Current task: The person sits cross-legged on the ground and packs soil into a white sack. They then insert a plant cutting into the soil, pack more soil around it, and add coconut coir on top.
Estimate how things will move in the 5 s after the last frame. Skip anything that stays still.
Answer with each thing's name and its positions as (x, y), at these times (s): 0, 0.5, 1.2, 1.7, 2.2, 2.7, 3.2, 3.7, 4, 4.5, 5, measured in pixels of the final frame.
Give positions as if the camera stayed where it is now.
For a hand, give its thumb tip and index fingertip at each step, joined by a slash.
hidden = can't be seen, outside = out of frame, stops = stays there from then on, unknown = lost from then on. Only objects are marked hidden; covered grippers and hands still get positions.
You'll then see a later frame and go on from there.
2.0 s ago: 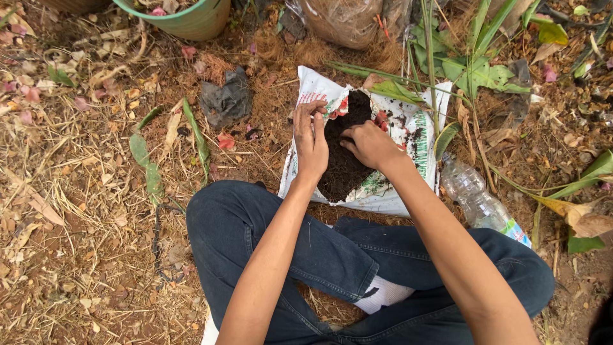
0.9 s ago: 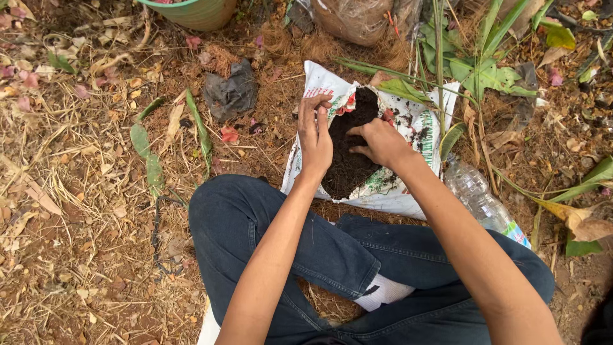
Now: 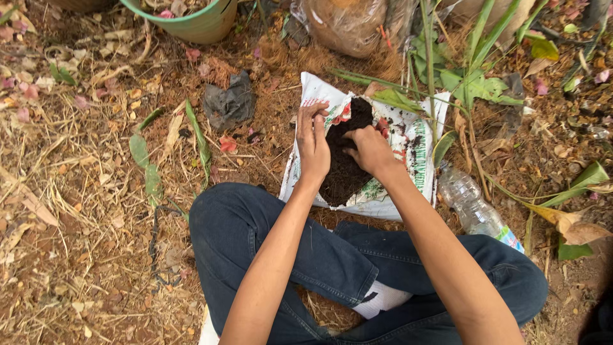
right hand: (348, 154)/(346, 138) (352, 143)/(353, 117) (364, 143)/(357, 121) (342, 142)/(345, 129) (366, 142)/(357, 124) (345, 146)/(345, 135) (361, 133)/(362, 106) (335, 133)/(342, 122) (351, 149)/(343, 134) (343, 138)/(349, 112) (344, 152)/(345, 140)

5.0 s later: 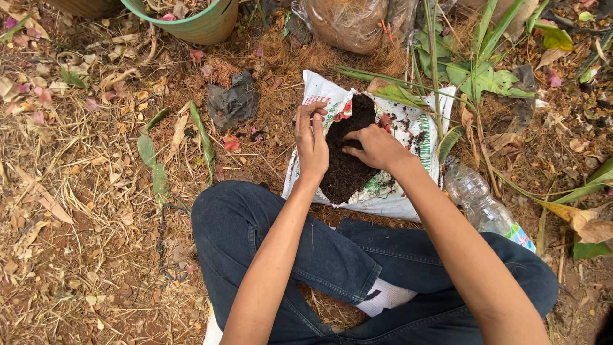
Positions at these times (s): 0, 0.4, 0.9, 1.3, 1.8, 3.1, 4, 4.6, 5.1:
right hand: (345, 153)/(347, 141) (355, 148)/(349, 136) (342, 144)/(344, 126) (351, 155)/(347, 139) (363, 148)/(354, 131) (341, 140)/(346, 129) (350, 141)/(353, 118) (354, 151)/(350, 139) (340, 146)/(342, 132)

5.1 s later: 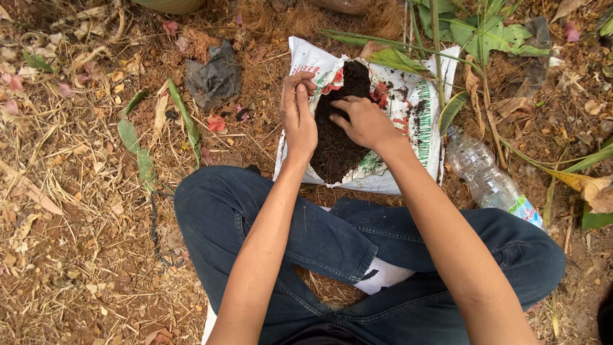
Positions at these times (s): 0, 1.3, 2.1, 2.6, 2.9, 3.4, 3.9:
dark soil ball: hidden hidden hidden hidden hidden (358, 117) (336, 116)
left hand: (300, 84)/(312, 80) (302, 85)/(314, 80) (300, 86)/(312, 80) (300, 84)/(312, 78) (302, 94)/(324, 76) (318, 89)/(343, 82) (319, 96)/(344, 94)
right hand: (331, 118)/(334, 102) (335, 115)/(336, 97) (328, 106)/(338, 89) (335, 126)/(332, 103) (339, 136)/(338, 120) (364, 105)/(367, 93) (334, 142)/(342, 105)

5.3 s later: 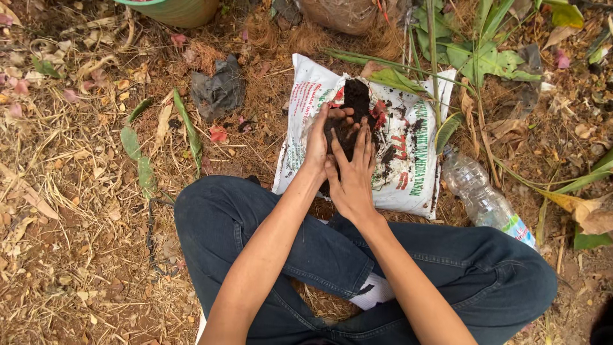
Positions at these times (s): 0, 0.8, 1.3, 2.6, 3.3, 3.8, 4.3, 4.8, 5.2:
dark soil ball: (338, 133) (327, 134) (326, 134) (331, 135) (325, 134) (322, 134) (333, 134) (340, 137) (330, 136)
left hand: (323, 107)/(338, 117) (305, 108)/(330, 112) (310, 110)/(328, 114) (311, 106)/(330, 112) (307, 105)/(322, 112) (302, 108)/(320, 118) (316, 107)/(330, 119) (321, 105)/(330, 118) (312, 107)/(328, 116)
right hand: (328, 161)/(332, 133) (341, 153)/(336, 128) (333, 153)/(339, 124) (329, 150)/(323, 127) (336, 161)/(343, 134) (336, 164)/(340, 131) (327, 154)/(322, 132) stops

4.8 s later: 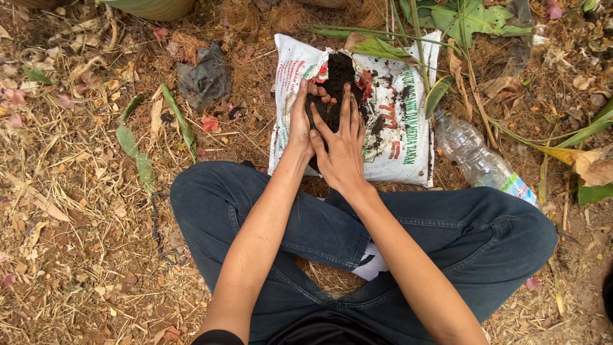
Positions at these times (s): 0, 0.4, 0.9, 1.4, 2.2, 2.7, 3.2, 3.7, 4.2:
dark soil ball: (323, 112) (312, 112) (313, 111) (313, 108) (311, 110) (311, 108) (310, 109) (304, 110) (308, 106)
left hand: (301, 82)/(312, 94) (292, 85)/(309, 92) (299, 82)/(316, 85) (296, 81)/(315, 84) (288, 79)/(308, 92) (289, 80)/(309, 87) (289, 79)/(306, 88) (282, 85)/(300, 92) (290, 90)/(312, 92)
right hand: (314, 131)/(311, 107) (313, 132)/(317, 101) (319, 127)/(317, 101) (314, 131)/(310, 106) (305, 135)/(302, 109) (307, 131)/(308, 99) (304, 130)/(300, 104) (302, 127)/(311, 103) (313, 123)/(313, 104)

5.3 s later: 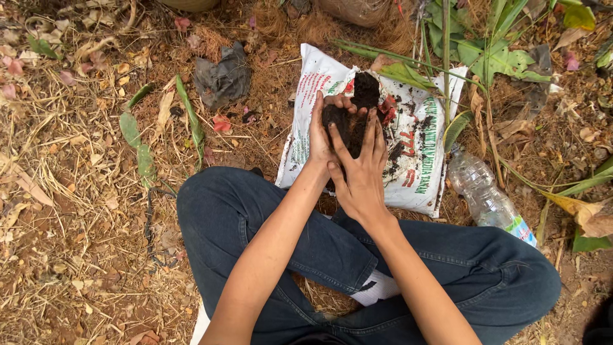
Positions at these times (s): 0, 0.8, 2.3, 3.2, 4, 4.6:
dark soil ball: (336, 125) (341, 127) (348, 134) (345, 127) (350, 128) (350, 126)
left hand: (317, 92)/(336, 107) (326, 96)/(347, 101) (340, 96)/(370, 89) (334, 99)/(347, 104) (332, 97)/(351, 112) (334, 101)/(352, 112)
right hand: (332, 160)/(331, 127) (354, 151)/(354, 124) (375, 133)/(370, 105) (348, 159)/(360, 126) (341, 152)/(339, 125) (347, 150)/(341, 126)

